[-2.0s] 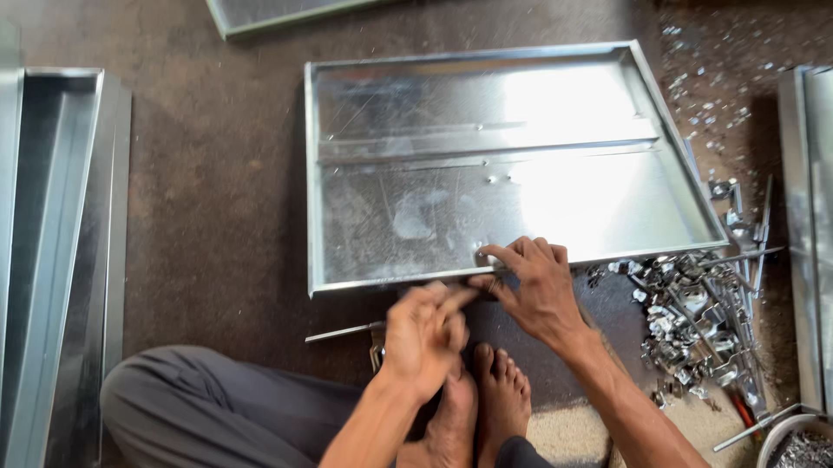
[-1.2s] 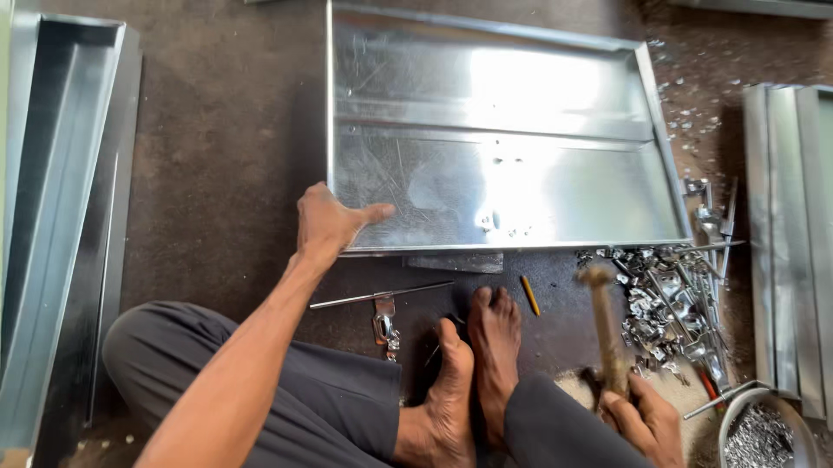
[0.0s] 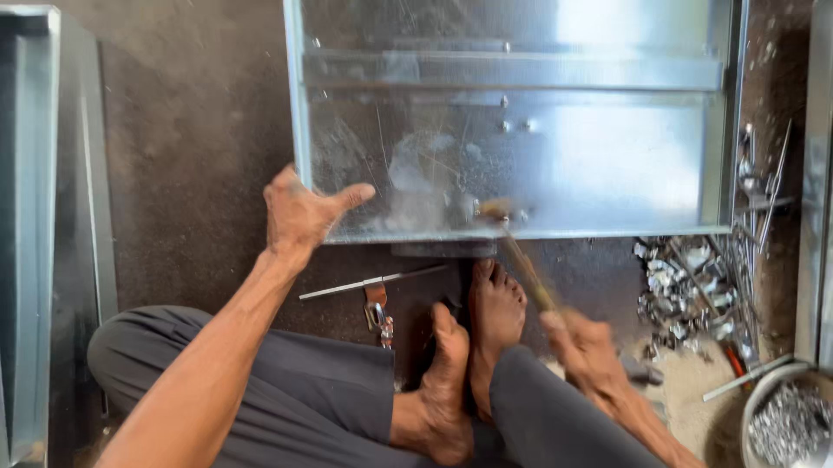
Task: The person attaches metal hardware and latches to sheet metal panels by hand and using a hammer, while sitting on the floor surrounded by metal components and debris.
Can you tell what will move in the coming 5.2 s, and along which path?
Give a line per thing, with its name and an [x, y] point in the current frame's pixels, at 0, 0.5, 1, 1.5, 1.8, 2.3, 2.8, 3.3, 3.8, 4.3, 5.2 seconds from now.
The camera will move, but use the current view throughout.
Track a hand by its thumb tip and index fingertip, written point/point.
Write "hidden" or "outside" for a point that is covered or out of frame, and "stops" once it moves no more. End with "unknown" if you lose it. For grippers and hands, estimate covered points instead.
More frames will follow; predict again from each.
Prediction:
shiny silver sheet metal panel: [510, 97] [523, 106] [521, 113] [541, 25] [493, 124] [516, 170] [515, 174] [498, 168] [485, 158] [494, 142] [513, 144]
wooden-handled ball-peen hammer: [531, 276] [548, 302] [629, 328] [678, 418] stops
short latch bolt rod with hasp: [374, 283] [374, 283] [374, 283] [374, 283] [374, 283] [374, 283] [374, 283] [374, 283] [374, 283] [298, 331] [292, 315]
left hand: [373, 194]/[327, 182] [379, 206]/[316, 196] [375, 232]/[420, 181] outside [346, 145]/[345, 165] [397, 353]/[415, 313] [435, 333]/[440, 295] [404, 333]/[401, 298] [382, 328]/[387, 305] [358, 313]/[358, 298] [335, 332]/[352, 321]
right hand: [574, 328]/[564, 338] [557, 358]/[555, 340] [628, 385]/[644, 366] [558, 262]/[542, 250] [612, 278]/[595, 286] [658, 212]/[673, 188] [646, 213]/[640, 201] [672, 263]/[657, 267] [592, 343]/[564, 357] [629, 308]/[604, 314] [611, 298]/[598, 304]

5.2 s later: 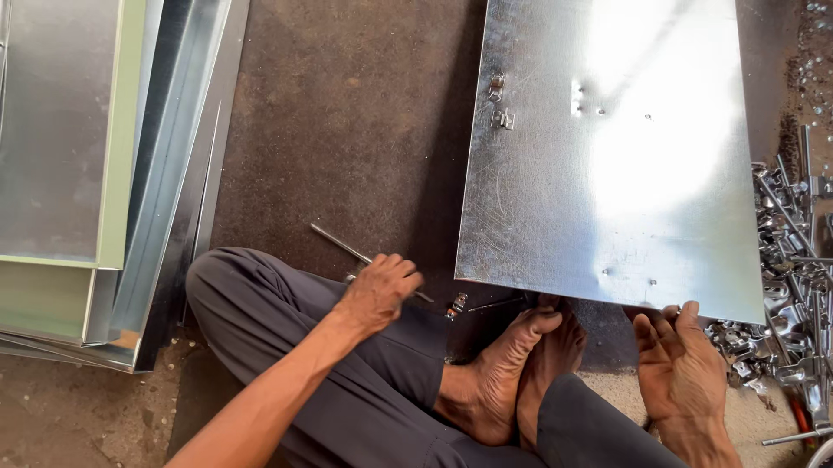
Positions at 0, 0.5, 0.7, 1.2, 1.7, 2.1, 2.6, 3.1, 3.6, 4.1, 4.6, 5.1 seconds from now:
shiny silver sheet metal panel: [609, 137] [606, 138] [603, 133] [600, 135] [593, 138] [583, 124] stops
short latch bolt rod with hasp: [371, 261] [386, 273] [378, 274] [390, 284] [367, 267] [358, 193] [358, 191] [360, 144] [553, 147] [492, 136] [500, 136] [504, 130]
small metal bolt guide bracket: [456, 307] [463, 307] [461, 305] [459, 311] [426, 249] [391, 134] [411, 112] [424, 64] [645, 163] [550, 107] [568, 108] [566, 101]
left hand: [399, 289]/[416, 281] [451, 305]/[467, 292] [443, 301]/[454, 286] [455, 310]/[471, 294] [414, 251]/[424, 237] [386, 137]/[386, 127] [410, 119]/[401, 111] [421, 66]/[423, 60] [637, 148]/[636, 151] [544, 105]/[548, 109] [564, 107]/[563, 99] [562, 107]/[566, 94]
right hand: [692, 305]/[675, 310] [685, 302]/[671, 308] [689, 303]/[670, 309] [677, 301]/[658, 308] [656, 320]/[632, 325] [658, 239]/[652, 231] [597, 210]/[595, 199] [604, 193]/[599, 188] [642, 179]/[640, 186] [655, 132]/[657, 133] [579, 93]/[572, 103] [591, 82]/[592, 78]

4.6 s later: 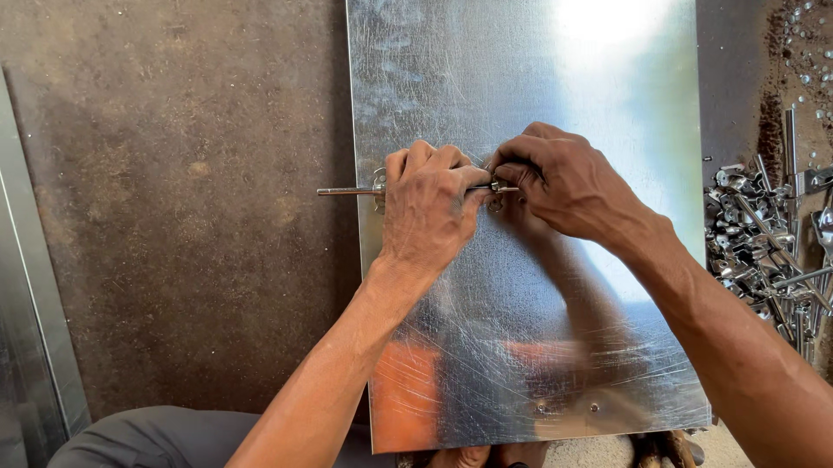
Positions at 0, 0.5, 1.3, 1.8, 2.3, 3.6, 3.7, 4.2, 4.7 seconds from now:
shiny silver sheet metal panel: [527, 202] [527, 202] [527, 202] [523, 202] [674, 305] [459, 193] [467, 174] [416, 103] [430, 117]
short latch bolt rod with hasp: [419, 191] [421, 187] [430, 190] [423, 190] [667, 162] [502, 353] [499, 343] [438, 277] [458, 299]
rectangular iron anvil block: hidden hidden hidden hidden outside hidden hidden outside [538, 383]
left hand: [488, 192]/[487, 178] [485, 194]/[490, 172] [483, 194]/[494, 185] [359, 247]/[315, 213] outside/[603, 278] [402, 234]/[430, 223] [409, 218]/[438, 208] [340, 149]/[387, 147] [383, 173]/[425, 172]
right hand: [508, 165]/[501, 170] [522, 156]/[524, 143] [505, 205]/[541, 171] [503, 211]/[503, 178] [732, 227]/[743, 161] [504, 302]/[472, 293] [506, 302]/[475, 293] [409, 291]/[468, 250] [516, 265]/[543, 242]

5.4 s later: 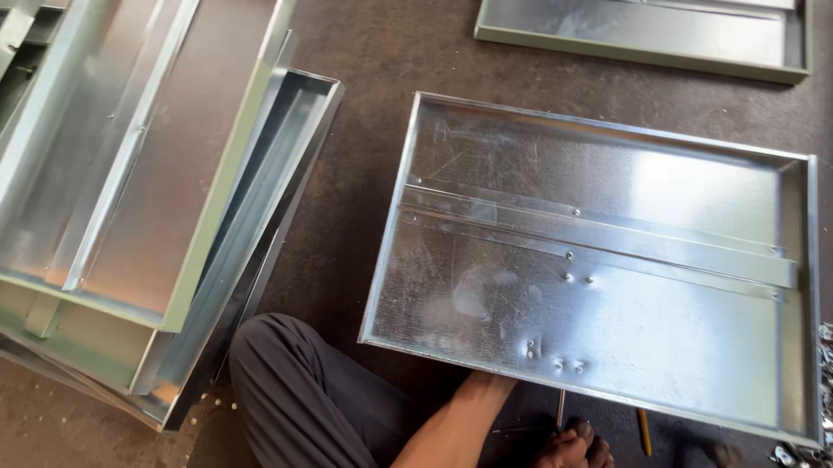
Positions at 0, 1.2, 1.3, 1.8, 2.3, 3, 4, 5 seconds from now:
shiny silver sheet metal panel: [592, 260] [577, 217] [570, 230] [578, 216] [575, 229] [624, 249] [634, 238] [629, 235]
wooden-handled ball-peen hammer: hidden [669, 304] [625, 306] outside [652, 331] [773, 351] [706, 321] [644, 323]
short latch bolt rod with hasp: [561, 408] [555, 367] [551, 375] [556, 364] [551, 371] [610, 401] [603, 375] [603, 375]
left hand: [513, 272]/[542, 270] [514, 266]/[536, 268] [516, 263]/[538, 265] [518, 264]/[540, 265] [521, 256]/[542, 258] [554, 290]/[575, 293] [551, 358]/[626, 303] [546, 332]/[629, 300]
right hand: [575, 420]/[578, 419] [657, 372]/[647, 403] [629, 364]/[633, 408] [722, 421]/[688, 433] [655, 402]/[643, 412] [721, 407]/[736, 399] [709, 402]/[699, 421] [655, 373]/[652, 418]

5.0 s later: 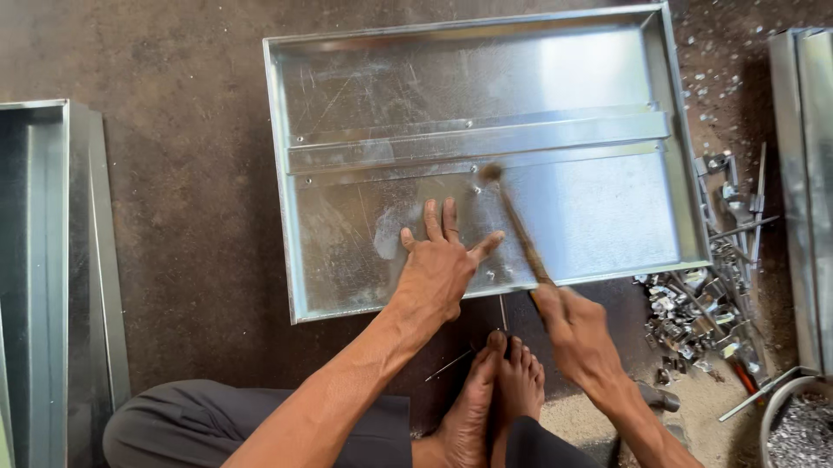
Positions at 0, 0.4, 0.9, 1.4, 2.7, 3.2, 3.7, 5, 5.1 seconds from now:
shiny silver sheet metal panel: [482, 162] [488, 154] [494, 158] [549, 169] outside outside hidden hidden hidden
wooden-handled ball-peen hammer: [523, 241] [528, 239] [581, 302] [607, 347] stops
short latch bolt rod with hasp: [502, 313] [502, 313] [502, 313] [587, 294] hidden hidden hidden hidden hidden
rectangular iron anvil block: hidden hidden hidden hidden [485, 124] [485, 124] [485, 124] [492, 235] [508, 238]
left hand: [443, 291]/[503, 228] [448, 288]/[505, 224] [453, 302]/[506, 223] [510, 264]/[523, 241] [366, 182]/[375, 175] [411, 227]/[416, 220] [162, 178]/[133, 150] outside [429, 48]/[428, 53]
right hand: [546, 286]/[557, 323] [549, 299]/[548, 329] [579, 387]/[569, 391] [655, 361]/[688, 339] outside outside unknown

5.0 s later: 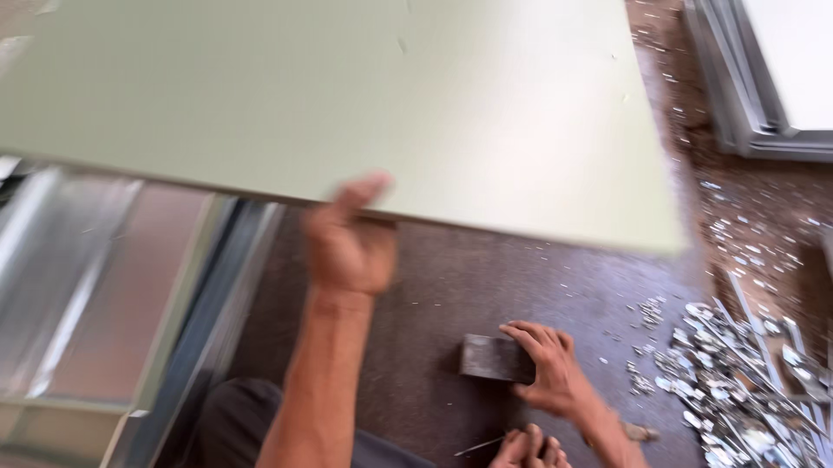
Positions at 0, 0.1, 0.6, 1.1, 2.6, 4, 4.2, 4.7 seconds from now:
pale green sheet metal panel: [351, 104] [448, 137] [512, 263] stops
handful of small metal brackets: hidden hidden hidden hidden [705, 432] [507, 322] [510, 328] [501, 315]
long latch bolt rod with hasp: hidden hidden hidden hidden hidden hidden [738, 359] [592, 326]
left hand: [372, 184]/[369, 184] [444, 218]/[443, 220] [429, 345]/[418, 322] [437, 346]/[427, 329] [711, 411]/[718, 411] [483, 315]/[479, 302] [513, 343]/[512, 324] [509, 336]/[508, 310]
right hand: [516, 382]/[504, 324] [519, 372]/[538, 324] [635, 360]/[634, 360] [627, 364]/[624, 373] outside/[725, 460] unknown

